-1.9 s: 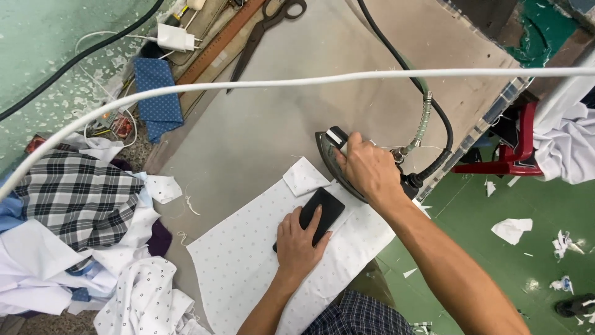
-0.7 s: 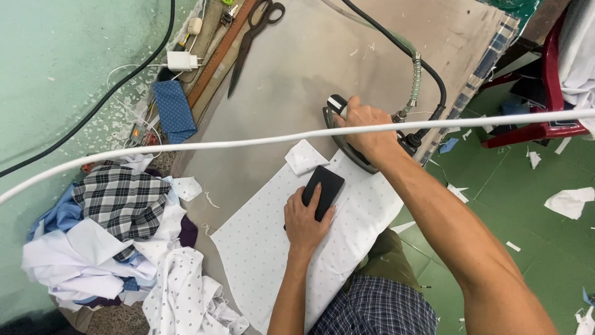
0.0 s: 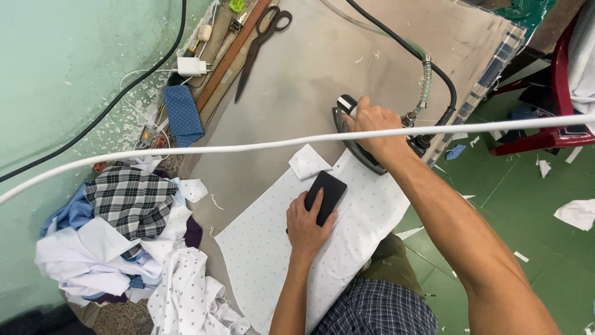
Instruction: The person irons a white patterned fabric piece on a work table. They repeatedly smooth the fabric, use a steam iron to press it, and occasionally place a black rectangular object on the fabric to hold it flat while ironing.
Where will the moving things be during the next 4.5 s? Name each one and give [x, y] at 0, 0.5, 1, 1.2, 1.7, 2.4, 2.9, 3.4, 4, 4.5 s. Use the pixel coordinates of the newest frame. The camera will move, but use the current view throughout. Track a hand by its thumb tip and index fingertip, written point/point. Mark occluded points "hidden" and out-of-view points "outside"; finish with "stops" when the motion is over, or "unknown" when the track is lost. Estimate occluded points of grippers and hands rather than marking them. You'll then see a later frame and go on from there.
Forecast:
steam iron: [370, 138] [379, 136] [390, 76] [396, 40] [405, 47] [384, 45] [368, 59] [341, 72] [373, 64] [397, 62]
black rectangular block: [321, 199] [321, 206] [356, 140] [350, 118] [265, 116] [263, 113] [263, 113] [263, 113] [263, 113] [283, 115]
white patterned sleeve piece: [297, 239] [297, 239] [297, 239] [297, 239] [297, 239] [309, 238] stops
left hand: [337, 213]/[321, 190] [336, 218]/[324, 195] [373, 147]/[350, 134] [368, 121]/[343, 113] [291, 130]/[274, 121] [322, 153]/[313, 159] [342, 154]/[338, 149] [328, 169]/[301, 184] [291, 138]/[273, 128] [296, 126]/[273, 123]
right hand: [346, 118]/[365, 120] [353, 116]/[371, 115] [361, 64]/[382, 57] [367, 39]/[386, 26] [380, 56]/[391, 37] [417, 48]/[390, 32] [356, 69]/[356, 50] [329, 77]/[329, 64] [354, 73]/[365, 52] [378, 69]/[394, 50]

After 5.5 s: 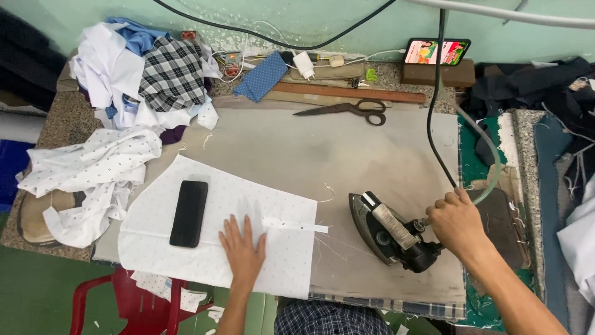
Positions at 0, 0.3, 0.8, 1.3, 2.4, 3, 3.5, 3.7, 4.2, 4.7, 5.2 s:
steam iron: [389, 231] [389, 231] [387, 232] [276, 216] [275, 219] [273, 218] [251, 219] [247, 219] [271, 217] [305, 220] [322, 228]
black rectangular block: [189, 214] [189, 214] [189, 214] [173, 192] [179, 192] stops
left hand: [263, 234]/[244, 215] [291, 231]/[268, 214] [241, 230]/[217, 215] [185, 219]/[173, 208] [363, 241]/[345, 230] [352, 240]/[340, 234] [347, 231]/[320, 221] [347, 232]/[320, 221] [358, 238]/[330, 223] [381, 260]/[372, 245] [360, 283]/[354, 277]
right hand: [431, 219]/[440, 220] [392, 265]/[409, 228] [386, 229]/[396, 209] [267, 217]/[271, 198] [252, 223]/[267, 208] [254, 221]/[268, 208] [233, 222]/[247, 207] [229, 222]/[243, 206] [250, 219]/[265, 202] [283, 220]/[300, 208] [302, 227]/[317, 218]

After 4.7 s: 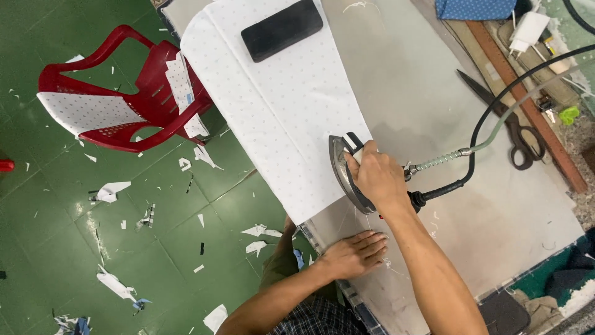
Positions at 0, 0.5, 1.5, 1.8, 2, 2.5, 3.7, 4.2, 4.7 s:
steam iron: [364, 175] [373, 196] [415, 251] [425, 249] [419, 250] [391, 151] [373, 136] [397, 170] [427, 236]
black rectangular block: [282, 30] [282, 30] [337, 118] [367, 181] [354, 144] [262, 26] [308, 70] [329, 97] [361, 155]
left hand: [382, 265]/[386, 248] [350, 263]/[349, 254] [327, 135]/[350, 120] [352, 190]/[379, 185] [343, 159]/[366, 148] [268, 46]/[266, 20] [294, 87]/[329, 72] [312, 113]/[348, 101] [342, 163]/[380, 159]
right hand: [347, 155]/[370, 160] [358, 178]/[376, 184] [422, 245]/[444, 254] [400, 277]/[434, 274] [403, 254]/[442, 266] [373, 137]/[397, 131] [348, 119]/[363, 127] [371, 152]/[385, 161] [417, 218]/[430, 230]

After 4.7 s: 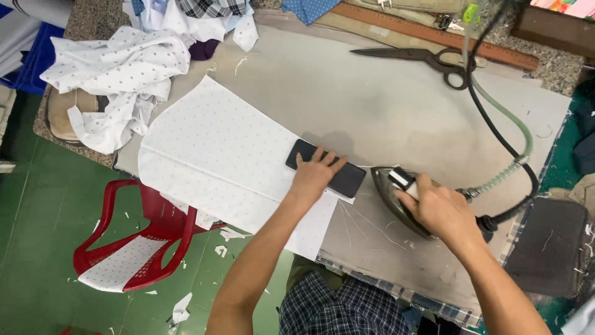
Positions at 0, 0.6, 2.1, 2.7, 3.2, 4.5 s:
steam iron: [420, 203] [447, 224] [439, 183] [438, 190] [314, 204] [401, 216]
black rectangular block: [325, 168] [238, 130] [206, 123] [206, 123] [213, 121] [338, 190]
left hand: [318, 184]/[345, 159] [245, 147]/[246, 116] [360, 263]/[368, 237] [355, 267]/[363, 236] [220, 140]/[209, 109] [341, 207]/[347, 184]
right hand: [399, 195]/[421, 195] [440, 200]/[463, 212] [418, 213]/[461, 179] [438, 163]/[448, 172] [317, 179]/[331, 186] [406, 187]/[422, 204]

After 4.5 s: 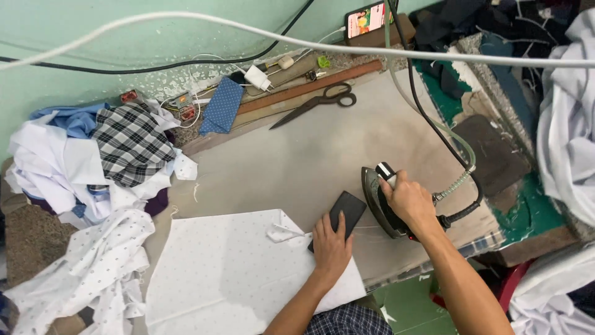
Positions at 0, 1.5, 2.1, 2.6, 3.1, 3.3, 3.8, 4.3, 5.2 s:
steam iron: [394, 203] [407, 165] [407, 165] [407, 165] [407, 165] [407, 165] [407, 165] [407, 164] [273, 224]
black rectangular block: [339, 221] [395, 118] stops
left hand: [351, 231]/[341, 212] [256, 270]/[236, 255] [256, 272]/[236, 256] [256, 272]/[236, 256] [274, 269]/[256, 249] [305, 262]/[298, 237] [247, 242]/[228, 225] [410, 262]/[406, 233] [216, 257]/[195, 250]
right hand: [380, 181]/[399, 184] outside [325, 222]/[331, 198] [304, 229]/[302, 204] [338, 231]/[340, 218] [314, 237]/[310, 219] [405, 182]/[425, 154] [397, 145]/[408, 141] [252, 239]/[262, 224]

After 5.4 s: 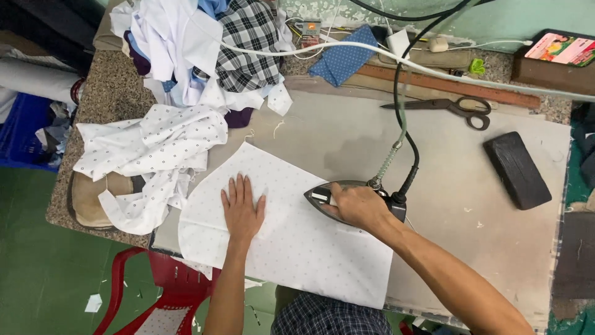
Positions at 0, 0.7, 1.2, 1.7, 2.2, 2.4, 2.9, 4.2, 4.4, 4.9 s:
steam iron: [351, 202] [396, 212] [450, 226] [522, 273] [530, 227] stops
black rectangular block: [517, 170] [517, 170] [517, 170] [519, 174] [410, 170] [382, 168] [344, 179] [329, 122] stops
white patterned sleeve piece: [284, 228] [284, 228] [284, 228] [284, 228] [284, 228] [284, 228] [284, 228] [315, 226] [310, 232] [302, 226]
left hand: [263, 195]/[247, 178] [259, 196]/[244, 178] [318, 179]/[309, 157] [497, 190]/[511, 167] [395, 191]/[398, 164] [371, 186]/[376, 161] [332, 191]/[341, 174] [242, 226]/[256, 218] [253, 266]/[255, 238] [266, 253]/[262, 241]
right hand: [327, 208]/[340, 198] [371, 221]/[383, 209] [425, 232]/[437, 222] [515, 257]/[531, 259] [537, 204]/[559, 210] [531, 245]/[567, 228] [531, 251]/[563, 228] [408, 257]/[412, 258] [398, 279]/[405, 273] [384, 273]/[384, 265]

